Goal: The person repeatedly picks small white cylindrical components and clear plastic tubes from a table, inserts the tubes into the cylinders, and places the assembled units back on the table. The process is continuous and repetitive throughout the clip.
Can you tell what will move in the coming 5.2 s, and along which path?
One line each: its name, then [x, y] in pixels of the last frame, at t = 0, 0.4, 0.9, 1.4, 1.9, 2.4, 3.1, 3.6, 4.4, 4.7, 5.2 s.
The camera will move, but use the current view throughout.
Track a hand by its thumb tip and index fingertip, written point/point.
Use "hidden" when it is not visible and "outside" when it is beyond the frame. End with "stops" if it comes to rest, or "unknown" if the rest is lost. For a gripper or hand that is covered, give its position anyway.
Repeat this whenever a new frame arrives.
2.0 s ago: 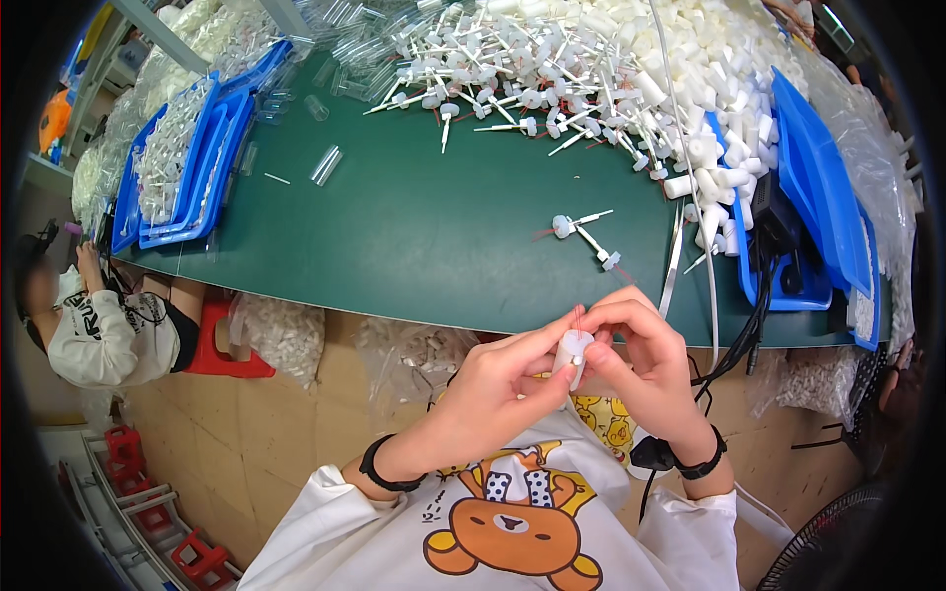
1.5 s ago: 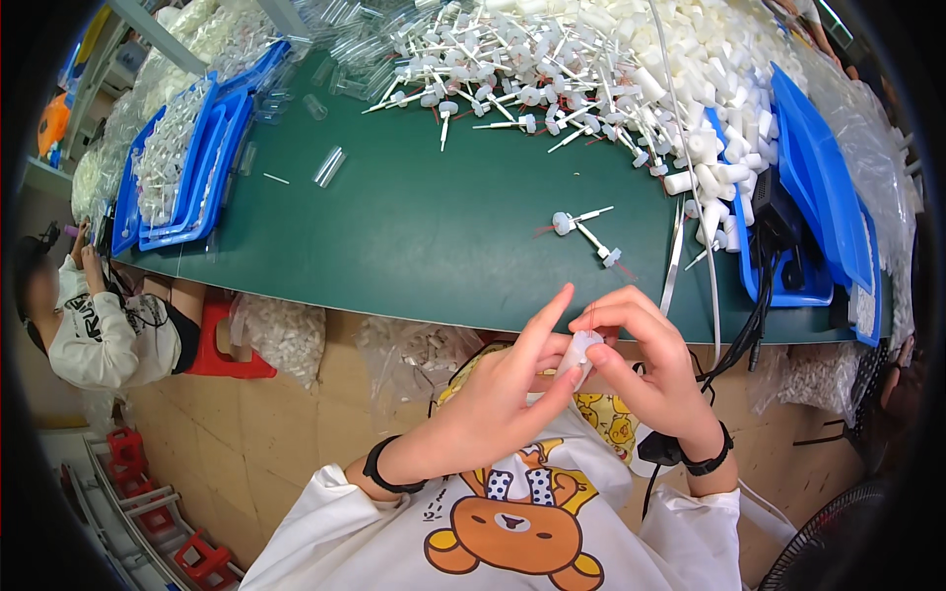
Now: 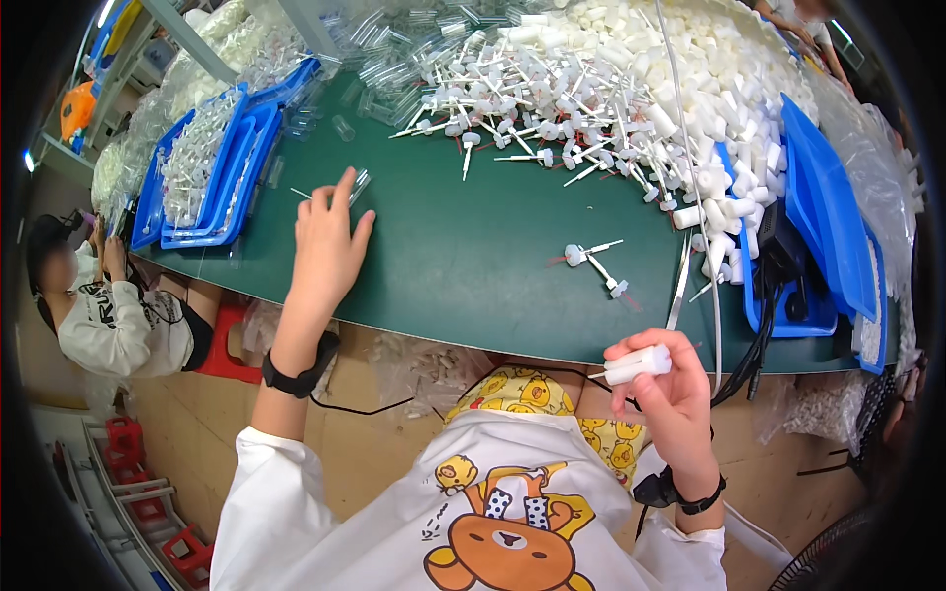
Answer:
white cylinder with capped stem: [636, 365] [614, 388] [609, 407] [616, 414] [603, 413] [590, 422] [592, 419] [597, 406] [594, 429] [590, 425] [583, 408]
clear plastic tube: [356, 188] [391, 233] [527, 396] [539, 404] [557, 407] [558, 423] [556, 424] [563, 415] [571, 430] [572, 427] [571, 408]
left hand: [362, 211]/[349, 171] [381, 253]/[385, 215] [542, 431]/[546, 396] [558, 435]/[563, 392] [567, 431]/[569, 396] [570, 445]/[560, 412] [583, 444]/[581, 411] [590, 431]/[581, 404] [597, 458]/[594, 450] [598, 451]/[588, 425] [597, 423]/[608, 392]
right hand: [633, 381]/[633, 344] [591, 415]/[605, 379] [581, 426]/[607, 395] [590, 430]/[612, 401] [578, 431]/[590, 404] [572, 451]/[576, 412] [589, 442]/[599, 403] [601, 416]/[602, 382] [596, 446]/[590, 416] [592, 434]/[589, 412] [614, 401]/[577, 409]

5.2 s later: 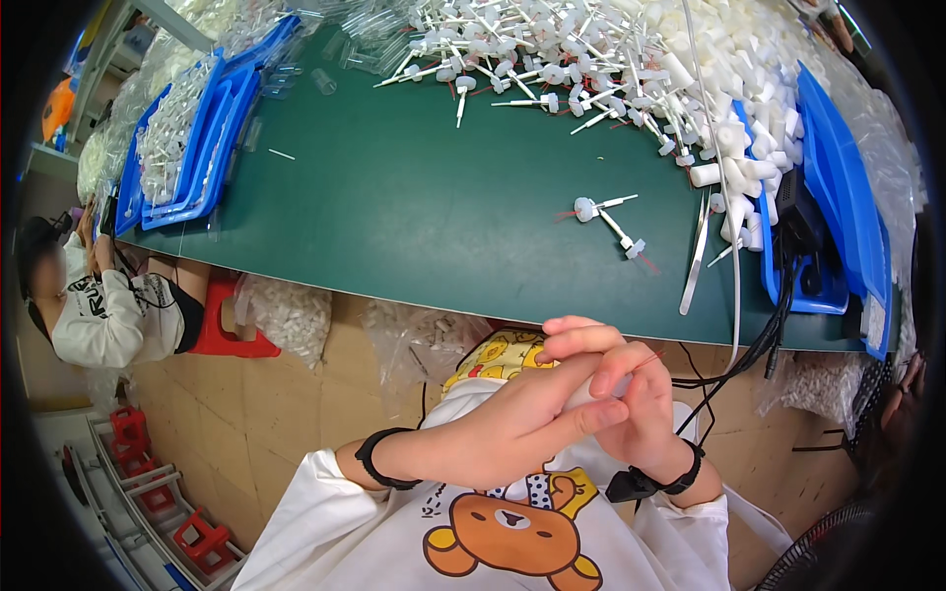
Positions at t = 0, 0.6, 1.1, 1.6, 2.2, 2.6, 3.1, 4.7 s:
white cylinder with capped stem: [599, 390] [554, 387] [556, 353] [556, 355] [552, 343] [549, 350] [552, 347] [559, 398]
clear plastic tube: [588, 394] [547, 397] [554, 360] hidden hidden hidden hidden [559, 409]
left hand: [615, 408]/[624, 369] [552, 371]/[558, 407] [558, 357]/[572, 367] [565, 353]/[567, 378] [560, 344]/[570, 366] [556, 350]/[569, 365] [558, 352]/[571, 356] [556, 379]/[584, 403]
right hand: [636, 384]/[592, 392] [575, 381]/[540, 350] [525, 373]/[531, 343] [529, 364]/[528, 345] [527, 351]/[525, 340] [529, 349]/[525, 353] [527, 362]/[533, 342] [580, 391]/[555, 353]

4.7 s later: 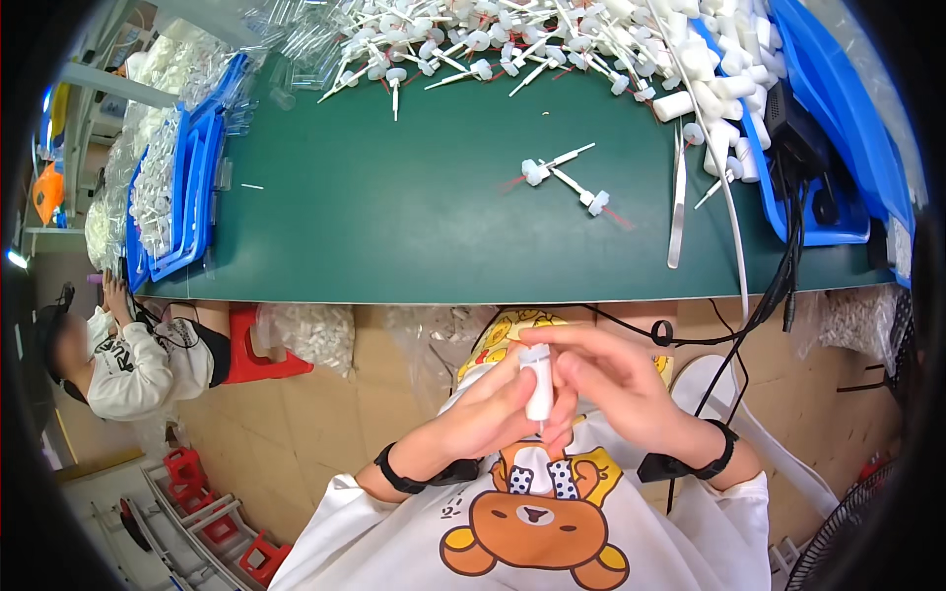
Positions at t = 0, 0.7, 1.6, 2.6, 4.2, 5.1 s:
white cylinder with capped stem: [537, 381] [530, 360] [527, 328] [524, 329] [474, 386] hidden
clear plastic tube: [538, 393] [530, 373] hidden hidden [471, 390] hidden
left hand: [526, 363]/[567, 383] [527, 352]/[554, 360] [533, 328]/[548, 345] [535, 334]/[545, 334] [466, 357]/[479, 391] [480, 351]/[494, 340]
right hand: [560, 371]/[528, 334] [534, 392]/[532, 335] [507, 340]/[510, 329] [506, 344]/[511, 343] [498, 360]/[485, 381] [581, 275]/[593, 249]

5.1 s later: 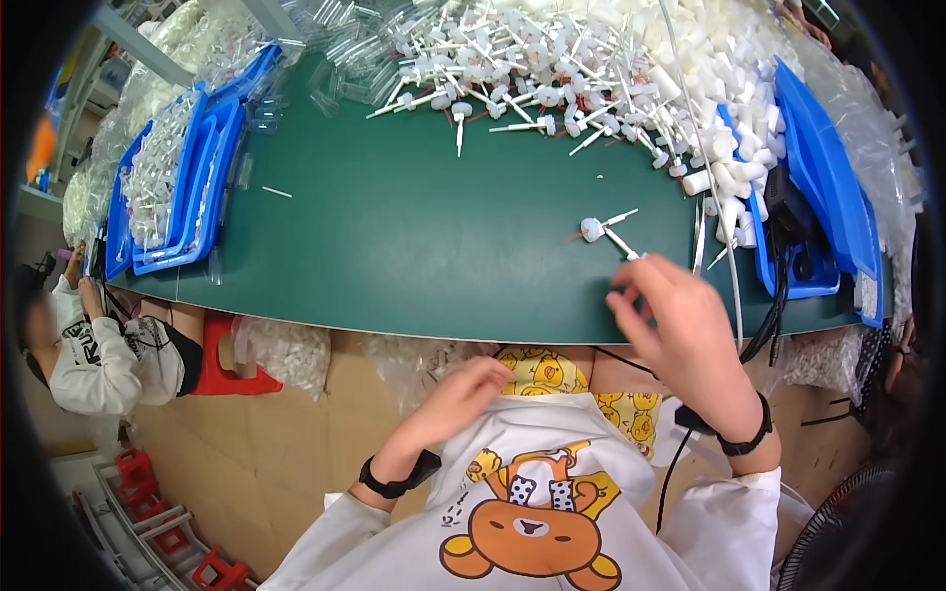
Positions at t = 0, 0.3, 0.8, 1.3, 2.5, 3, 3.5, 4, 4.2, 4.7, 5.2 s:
white stem with grey cap and red wire: [627, 250] [646, 235] hidden hidden [691, 325] [715, 355] [682, 389] [651, 393] [643, 387] [634, 369] [630, 361]
white cylinder: hidden hidden hidden hidden [587, 338] [578, 321] [616, 357] [619, 370] [627, 375] [629, 373] [620, 371]
left hand: [497, 385]/[508, 375] [579, 377]/[594, 367] [605, 302]/[609, 294] [604, 299]/[606, 294] [604, 364]/[611, 316] [574, 326]/[580, 282] [615, 371]/[625, 314] [612, 380]/[626, 327] [623, 385]/[638, 333] [628, 379]/[618, 328] [631, 380]/[612, 352]
right hand: [621, 320]/[633, 298] [658, 261]/[673, 245] [726, 177]/[731, 171] [701, 124]/[699, 131] [692, 354]/[696, 309] [715, 383]/[716, 319] [677, 400]/[665, 354] [651, 400]/[639, 365] [646, 393]/[633, 355] [646, 359]/[624, 330] [637, 370]/[621, 332]

